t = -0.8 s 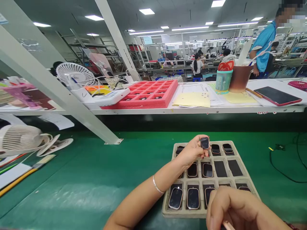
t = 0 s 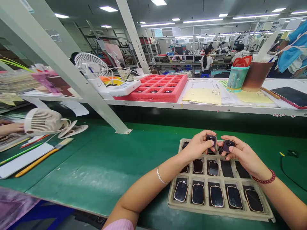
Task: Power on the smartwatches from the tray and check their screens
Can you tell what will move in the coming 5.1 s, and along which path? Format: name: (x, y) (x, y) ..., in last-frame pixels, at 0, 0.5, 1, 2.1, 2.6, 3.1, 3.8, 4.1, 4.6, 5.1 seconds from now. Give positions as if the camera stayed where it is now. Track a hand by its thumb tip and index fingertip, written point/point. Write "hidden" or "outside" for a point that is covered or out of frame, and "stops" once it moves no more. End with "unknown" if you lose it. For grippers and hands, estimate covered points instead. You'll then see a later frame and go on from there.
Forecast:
black smartwatch with gold rim: (228, 146) (238, 147) (250, 147) (223, 144) (221, 146) (221, 147) (220, 146) (221, 143) (221, 146) (224, 143)

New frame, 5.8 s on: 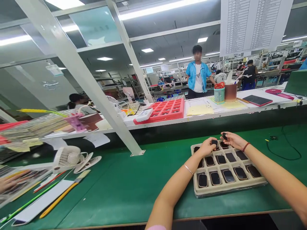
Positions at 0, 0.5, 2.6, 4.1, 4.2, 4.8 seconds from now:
black smartwatch with gold rim: (214, 143) (214, 142) (231, 155) stops
black smartwatch with gold rim: (202, 180) (202, 180) (202, 180) (202, 180) (202, 180) (205, 164)
black smartwatch with gold rim: (215, 178) (215, 178) (215, 178) (218, 145) (220, 146) (219, 150)
left hand: (216, 146)/(218, 140) (216, 145)/(218, 140) (207, 183)/(213, 174) (206, 176)/(202, 170) (204, 177)/(200, 172) (209, 166)/(210, 163)
right hand: (224, 135)/(222, 133) (225, 132)/(223, 133) (238, 174)/(230, 166) (219, 144)/(213, 142) (221, 145)/(215, 143) (221, 149)/(214, 147)

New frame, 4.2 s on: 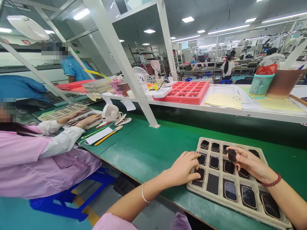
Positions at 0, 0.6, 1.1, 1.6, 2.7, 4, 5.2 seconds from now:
black smartwatch with gold rim: (199, 175) (204, 168) (222, 144) (222, 149) (220, 152) stops
black smartwatch with gold rim: (232, 155) (230, 160) (235, 148) (234, 151) (234, 155) stops
left hand: (200, 180)/(198, 172) (209, 174)/(212, 170) (222, 143)/(227, 141) (223, 147)/(226, 142) (224, 152)/(225, 148) (220, 151)/(226, 147) (224, 155)/(228, 146)
right hand: (234, 155)/(227, 149) (232, 160)/(224, 152) (237, 149)/(231, 143) (235, 151)/(229, 144) (231, 155)/(228, 152) (232, 156)/(227, 152) (232, 158)/(228, 148)

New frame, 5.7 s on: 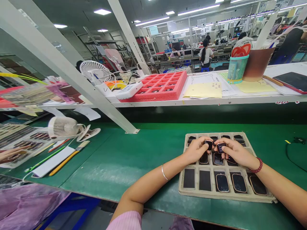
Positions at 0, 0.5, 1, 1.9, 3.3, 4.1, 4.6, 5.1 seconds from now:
left hand: (211, 145)/(213, 141) (211, 146)/(214, 142) (211, 147)/(213, 139) (211, 148)/(212, 137) (209, 146)/(212, 140) (212, 149)/(212, 137) (212, 151)/(213, 139) (211, 146)/(212, 137)
right hand: (220, 148)/(214, 144) (220, 147)/(215, 144) (221, 149)/(215, 141) (221, 151)/(214, 140) (221, 149)/(214, 142) (219, 150)/(214, 141) (219, 152)/(214, 143) (221, 147)/(214, 138)

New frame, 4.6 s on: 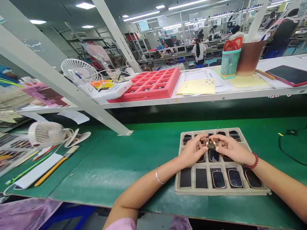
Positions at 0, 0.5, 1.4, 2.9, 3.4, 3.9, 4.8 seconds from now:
black smartwatch with gold rim: (205, 141) (206, 140) (185, 181) (185, 177) stops
black smartwatch with gold rim: (214, 143) (215, 142) (202, 180) (201, 176) stops
black smartwatch with gold rim: (218, 180) (218, 180) hidden (208, 136) (208, 139) (209, 141) (209, 142)
black smartwatch with gold rim: (235, 178) (235, 178) hidden (219, 137) (221, 140) (222, 142) (221, 143)
left hand: (207, 149)/(208, 136) (206, 143)/(207, 134) (188, 171)/(190, 169) (210, 135)/(212, 131) (213, 143)/(212, 133) (211, 138)/(214, 137) (211, 143)/(214, 137)
right hand: (215, 149)/(209, 140) (216, 144)/(209, 136) (201, 176)/(199, 174) (221, 138)/(215, 131) (218, 144)/(215, 137) (220, 140)/(215, 140) (219, 144)/(214, 141)

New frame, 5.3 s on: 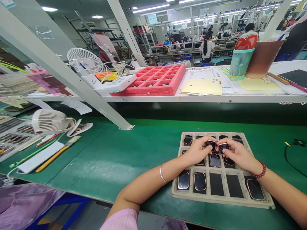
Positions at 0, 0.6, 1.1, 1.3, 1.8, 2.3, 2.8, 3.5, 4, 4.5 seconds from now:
left hand: (214, 147)/(218, 142) (207, 146)/(215, 138) (214, 144)/(216, 141) (214, 144)/(214, 135) (213, 148)/(216, 138) (214, 145)/(216, 141) (213, 146)/(216, 142) (210, 146)/(214, 139) (210, 149)/(215, 139) (210, 150)/(215, 139)

